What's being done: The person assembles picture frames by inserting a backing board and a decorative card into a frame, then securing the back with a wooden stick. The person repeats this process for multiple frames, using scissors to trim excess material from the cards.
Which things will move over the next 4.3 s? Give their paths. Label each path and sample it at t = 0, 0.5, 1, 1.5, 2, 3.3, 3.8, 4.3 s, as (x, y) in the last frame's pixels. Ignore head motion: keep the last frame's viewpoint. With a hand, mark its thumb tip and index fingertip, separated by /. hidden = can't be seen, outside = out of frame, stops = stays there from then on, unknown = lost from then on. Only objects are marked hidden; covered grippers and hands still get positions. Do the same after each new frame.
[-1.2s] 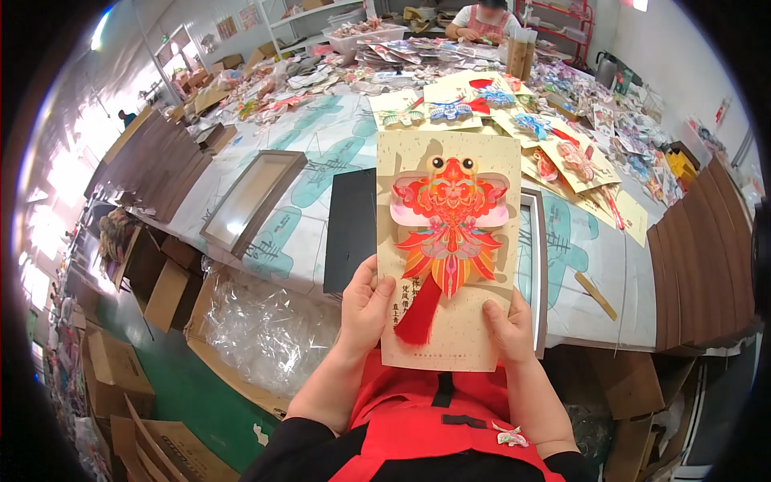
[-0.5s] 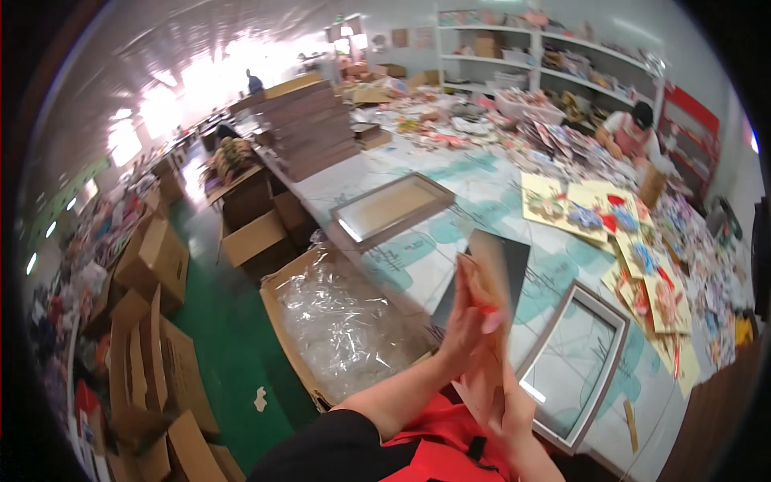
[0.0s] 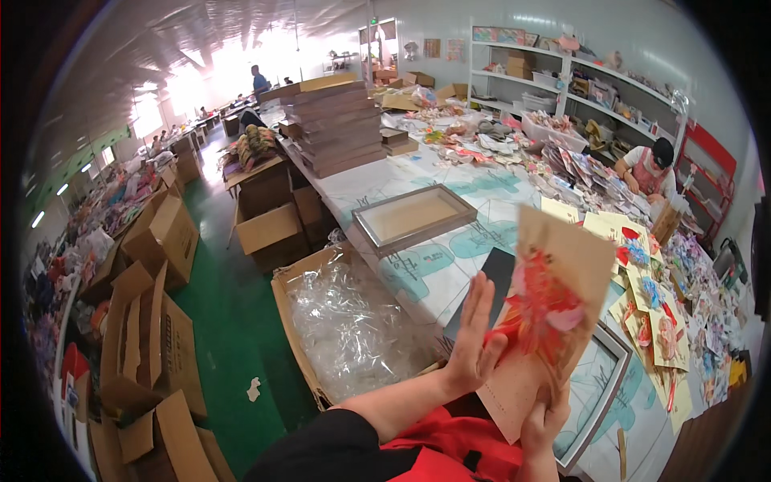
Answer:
cream card with red goldfish decoration: (548, 319) (503, 284) (577, 331) (585, 412) (578, 392) stops
black backing board: (492, 292) (492, 292) (492, 292) (492, 292) (492, 292) (492, 292) (492, 292) (518, 309)
left hand: (512, 346)/(492, 287) (470, 332)/(478, 307) (482, 333)/(496, 312) (506, 348)/(515, 339) (515, 356)/(521, 350) stops
right hand: (539, 393)/(553, 359) (524, 383)/(545, 349) (605, 393)/(613, 380) (621, 428)/(626, 412) (611, 404)/(613, 396) (603, 407)/(614, 395) (594, 364)/(610, 349) (588, 402)/(601, 383)

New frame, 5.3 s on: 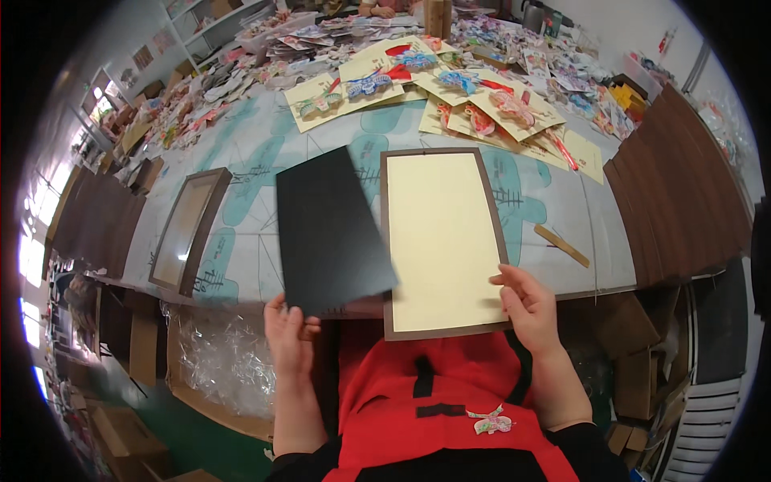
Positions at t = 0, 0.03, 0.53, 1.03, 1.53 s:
black backing board: (331, 234) (346, 232) (453, 242) (442, 240) (443, 237)
left hand: (295, 306)/(285, 292) (304, 309)/(293, 293) (395, 331)/(385, 304) (408, 330)/(390, 294) (422, 307)/(416, 270)
right hand: (500, 294)/(499, 268) (497, 293)/(496, 265) (510, 269)/(509, 242) (492, 264)/(497, 239) (490, 302)/(497, 269)

